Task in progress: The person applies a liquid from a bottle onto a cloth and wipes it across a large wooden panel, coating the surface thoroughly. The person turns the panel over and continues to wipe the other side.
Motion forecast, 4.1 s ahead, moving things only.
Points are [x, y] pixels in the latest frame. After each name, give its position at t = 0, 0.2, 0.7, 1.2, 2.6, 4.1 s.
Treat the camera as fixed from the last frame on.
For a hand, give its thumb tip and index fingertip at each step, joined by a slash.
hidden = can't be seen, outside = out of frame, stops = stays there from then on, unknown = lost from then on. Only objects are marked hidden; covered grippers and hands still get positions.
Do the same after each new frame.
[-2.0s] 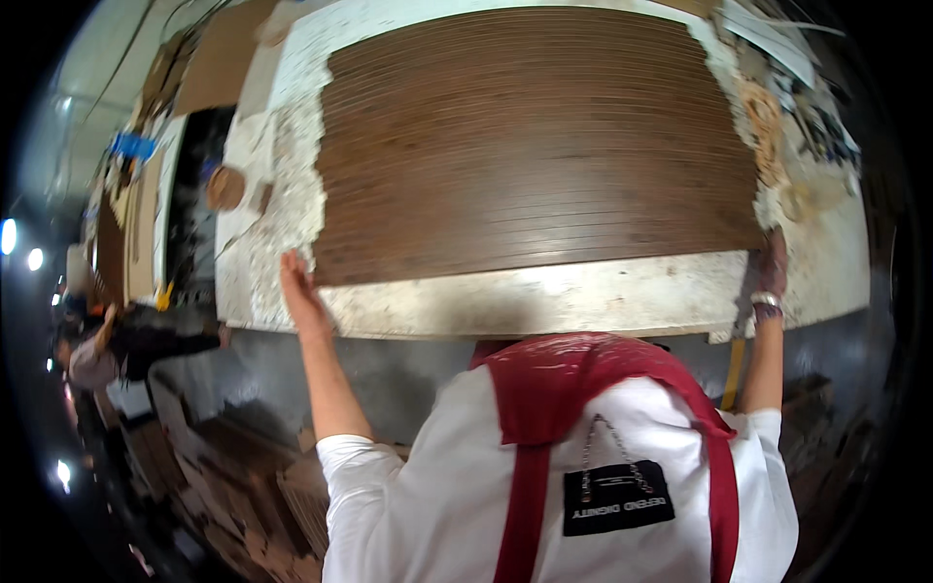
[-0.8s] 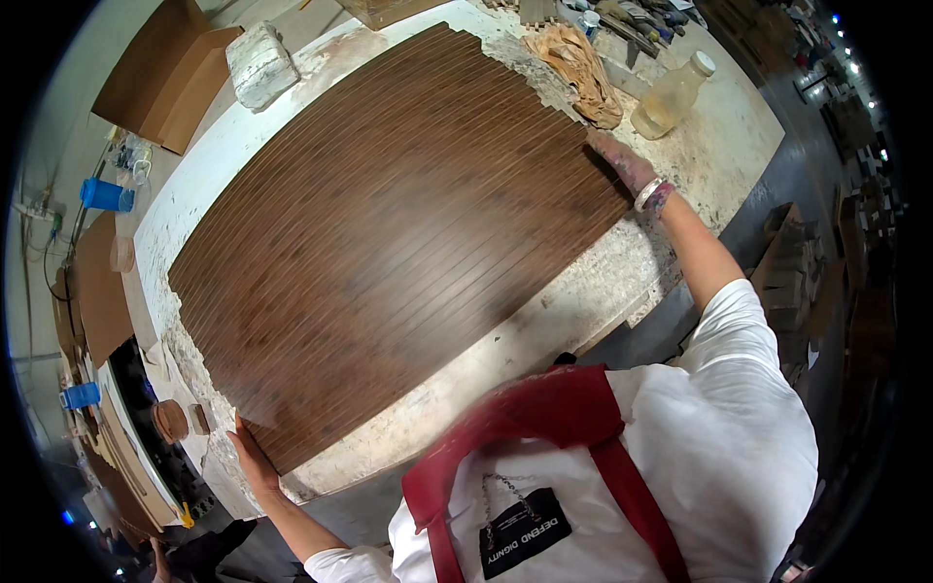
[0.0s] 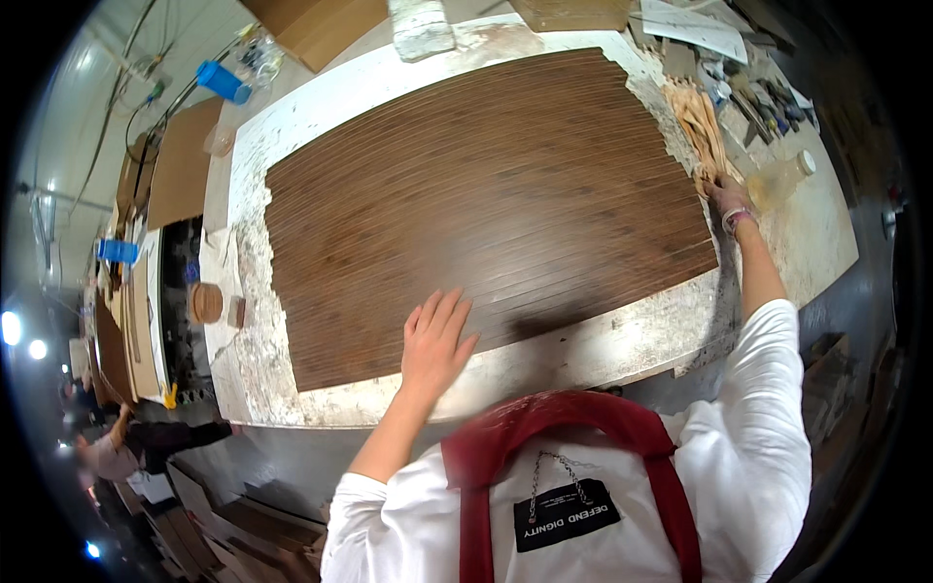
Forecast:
peach-colored cloth: [698, 128] [760, 166] [778, 376] [739, 333] [773, 288] [793, 274]
clear bottle with white cap: [777, 181] [777, 181] [777, 181] [777, 181] [777, 181] [785, 202]
left hand: [474, 338]/[466, 302] [487, 327]/[483, 290] [504, 338]/[513, 314] [717, 305]/[718, 300] [762, 258]/[758, 251] [743, 159]/[780, 182]
right hand: [707, 182]/[711, 176] [796, 199]/[799, 188] [827, 358]/[825, 351] [790, 330]/[780, 305] [794, 316]/[762, 278] [803, 280]/[790, 254]

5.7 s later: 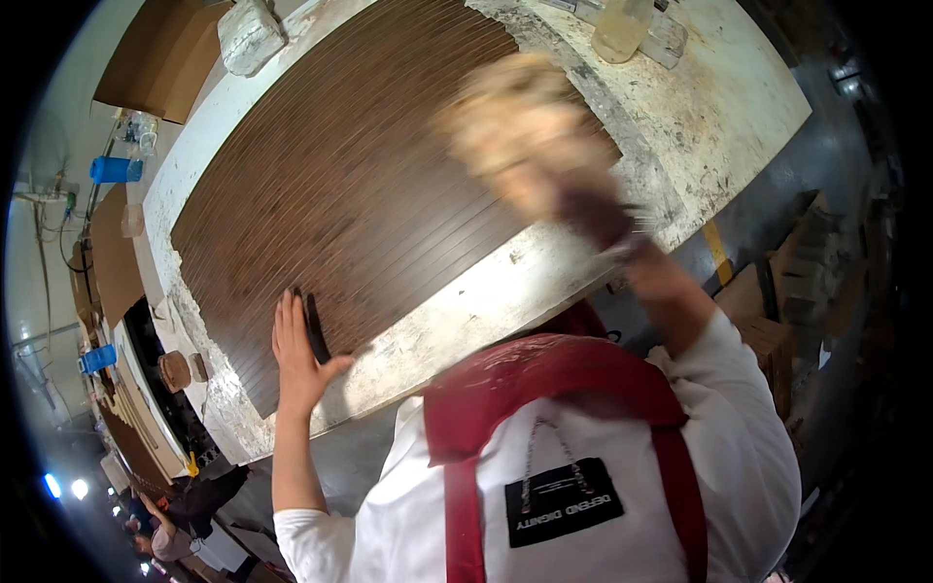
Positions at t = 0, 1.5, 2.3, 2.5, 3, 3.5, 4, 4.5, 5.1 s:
peach-colored cloth: [513, 128] [538, 93] [290, 334] [246, 375] [256, 361] [239, 367] [243, 357] [268, 313] [225, 314]
left hand: [348, 350]/[294, 293] [353, 358]/[308, 313] [305, 398]/[269, 386] [303, 399]/[269, 384] [303, 394]/[268, 385] [307, 396]/[280, 386] [305, 397]/[281, 390] [301, 405]/[276, 393] [215, 378]/[231, 339]
right hand: [505, 193]/[505, 158] [514, 133]/[516, 115] [337, 373]/[311, 366] [288, 405]/[275, 400] [286, 390]/[276, 390] [269, 397]/[260, 397] [277, 395]/[267, 392] [291, 332]/[294, 320] [254, 348]/[247, 341]

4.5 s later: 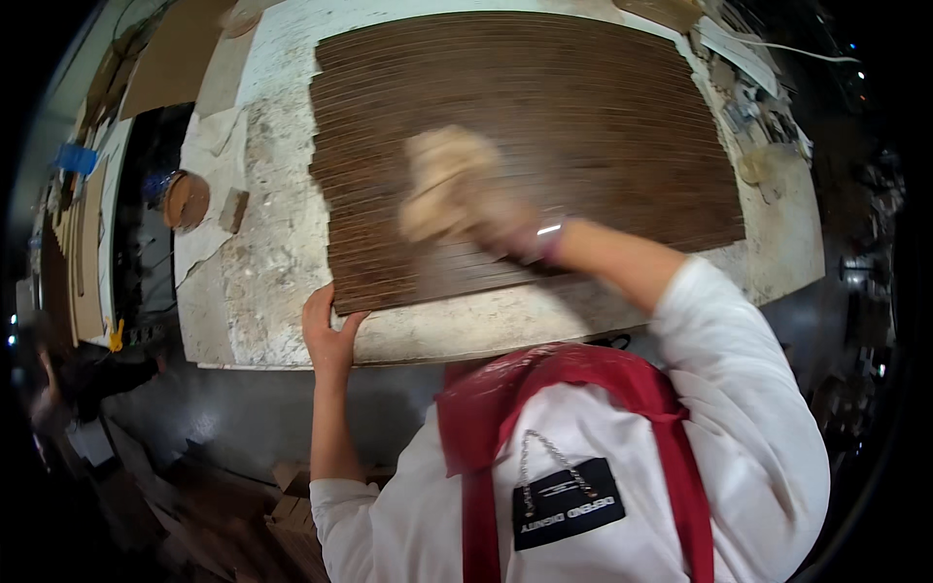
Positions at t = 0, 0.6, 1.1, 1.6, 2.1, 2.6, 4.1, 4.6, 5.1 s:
peach-colored cloth: [445, 181] [369, 147] [326, 165] [359, 180] [330, 148] [435, 105] [581, 62] [627, 84] [641, 97]
left hand: [362, 313]/[336, 283] [282, 214]/[322, 185] [272, 219]/[312, 183] [250, 205]/[293, 174] [270, 146]/[319, 126] [278, 124]/[305, 106] [470, 19]/[449, 2] [456, 26]/[436, 17] [464, 25]/[445, 12]
right hand: [469, 217]/[469, 208] [375, 209]/[374, 195] [343, 217]/[327, 208] [366, 205]/[364, 193] [339, 211]/[334, 201] [455, 107]/[459, 102] [590, 82]/[584, 85] [623, 99]/[621, 109] [644, 113]/[640, 109]

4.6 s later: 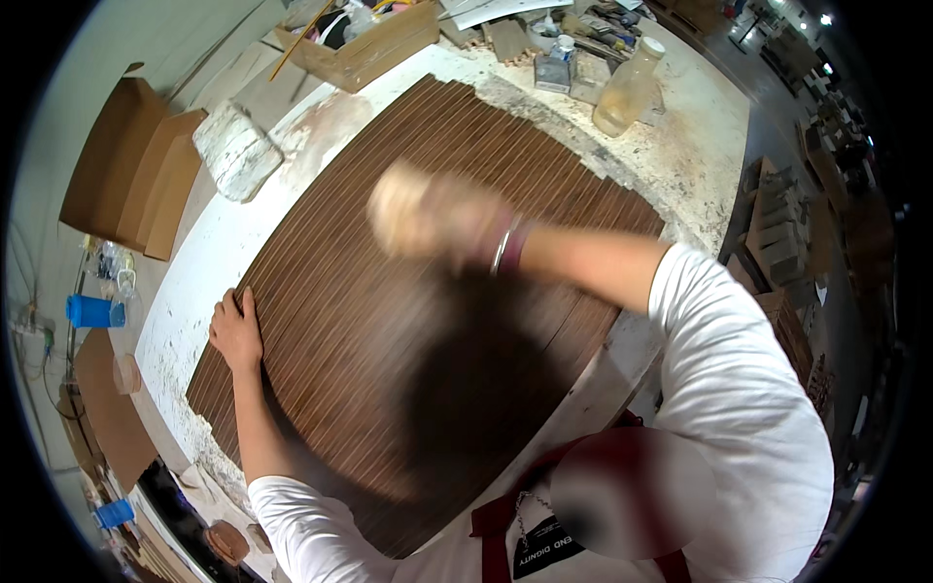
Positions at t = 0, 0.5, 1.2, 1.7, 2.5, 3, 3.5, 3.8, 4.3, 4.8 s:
peach-colored cloth: [405, 208] [426, 217] [392, 123] [340, 191] [360, 264] [632, 179] [719, 46] [572, 33] [695, 115] [654, 163]
clear bottle with white cap: [627, 90] [627, 90] [627, 90] [627, 90] [627, 90] [627, 90] [627, 90] [631, 96] [639, 107] [632, 109]
left hand: [245, 298]/[228, 295] [248, 294]/[228, 287] [285, 237]/[274, 241] [285, 236]/[276, 243] [277, 239]/[265, 243] [276, 240]/[260, 221] [549, 165]/[551, 133] [602, 121]/[584, 84] [601, 125]/[616, 81] [597, 102]/[627, 86]
right hand: [414, 237]/[424, 237] [442, 236]/[437, 227] [358, 164]/[365, 163] [339, 208]/[334, 209] [354, 297]/[361, 295] [669, 150]/[662, 149] [704, 51]/[709, 23] [575, 59]/[572, 25] [713, 116]/[689, 105] [684, 148]/[654, 138]

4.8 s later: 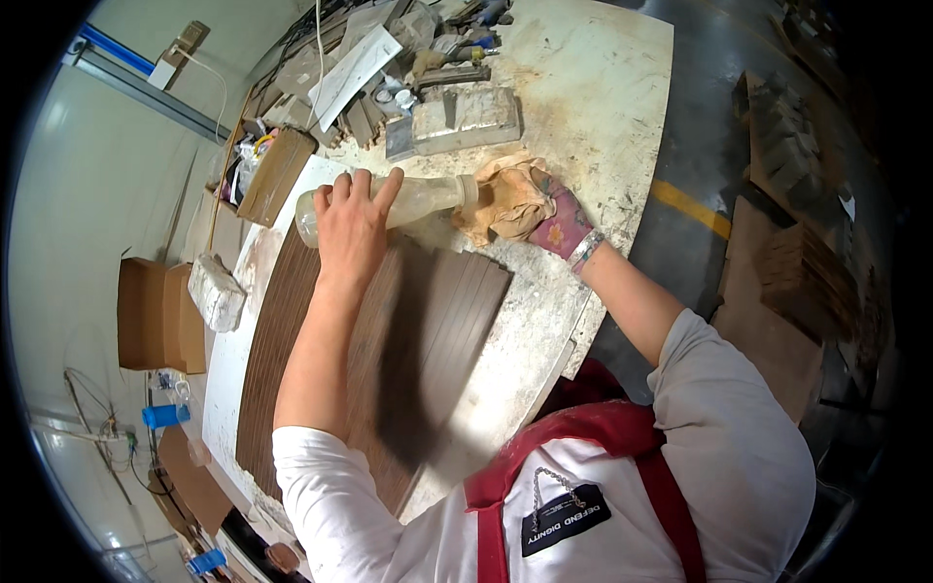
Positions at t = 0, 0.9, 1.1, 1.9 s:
peach-colored cloth: [504, 200] [554, 196] [545, 199] [361, 261]
clear bottle with white cap: [391, 204] [430, 132] [421, 142] [394, 157]
left hand: [371, 208]/[395, 170] [463, 150]/[419, 125] [465, 173]/[447, 164] [280, 290]/[263, 291]
right hand: [535, 165]/[501, 168] [558, 215]/[559, 185] [551, 222]/[538, 195] [366, 256]/[367, 247]

